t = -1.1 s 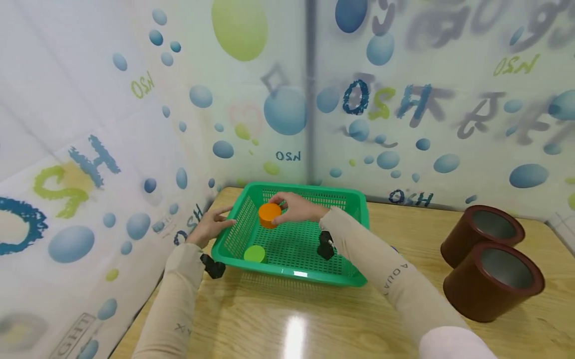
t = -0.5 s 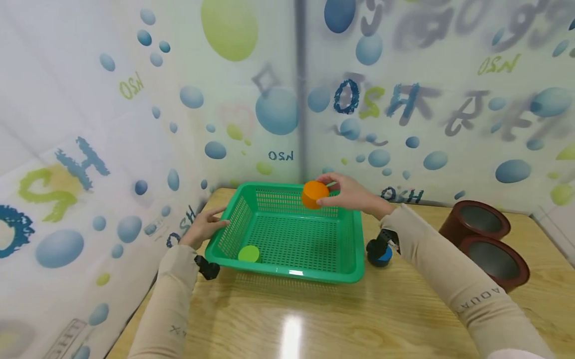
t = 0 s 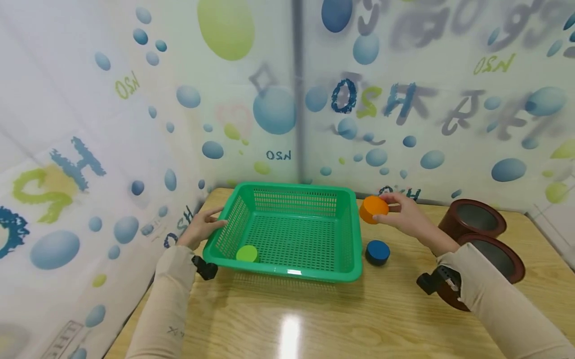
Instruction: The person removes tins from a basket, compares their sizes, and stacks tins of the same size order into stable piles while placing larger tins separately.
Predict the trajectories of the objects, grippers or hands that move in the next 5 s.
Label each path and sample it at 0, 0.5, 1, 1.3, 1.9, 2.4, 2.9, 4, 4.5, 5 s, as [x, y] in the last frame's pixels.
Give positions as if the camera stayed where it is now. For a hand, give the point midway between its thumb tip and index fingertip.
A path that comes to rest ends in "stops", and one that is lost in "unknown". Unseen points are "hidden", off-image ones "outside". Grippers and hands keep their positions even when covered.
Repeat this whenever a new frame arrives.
orange round tin: [374, 209] [384, 238] [381, 242] stops
right hand: [371, 207] [381, 234] [379, 240] [379, 240] [382, 232] [345, 200] [270, 205] [246, 242] [242, 253] [242, 257]

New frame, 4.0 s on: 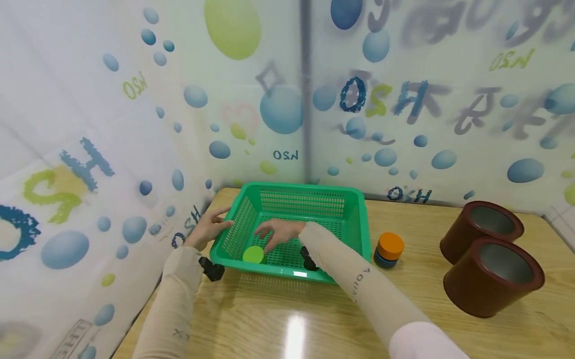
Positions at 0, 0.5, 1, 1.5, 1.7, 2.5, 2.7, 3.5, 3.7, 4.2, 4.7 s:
lime green round tin: [253, 256] [253, 256] [255, 258] [258, 250] [258, 245] [304, 214] [325, 211] [392, 227] [394, 232] stops
right hand: [253, 243] [249, 254] [248, 258] [252, 249] [252, 243] [296, 213] [319, 209] [386, 224] [390, 228] stops

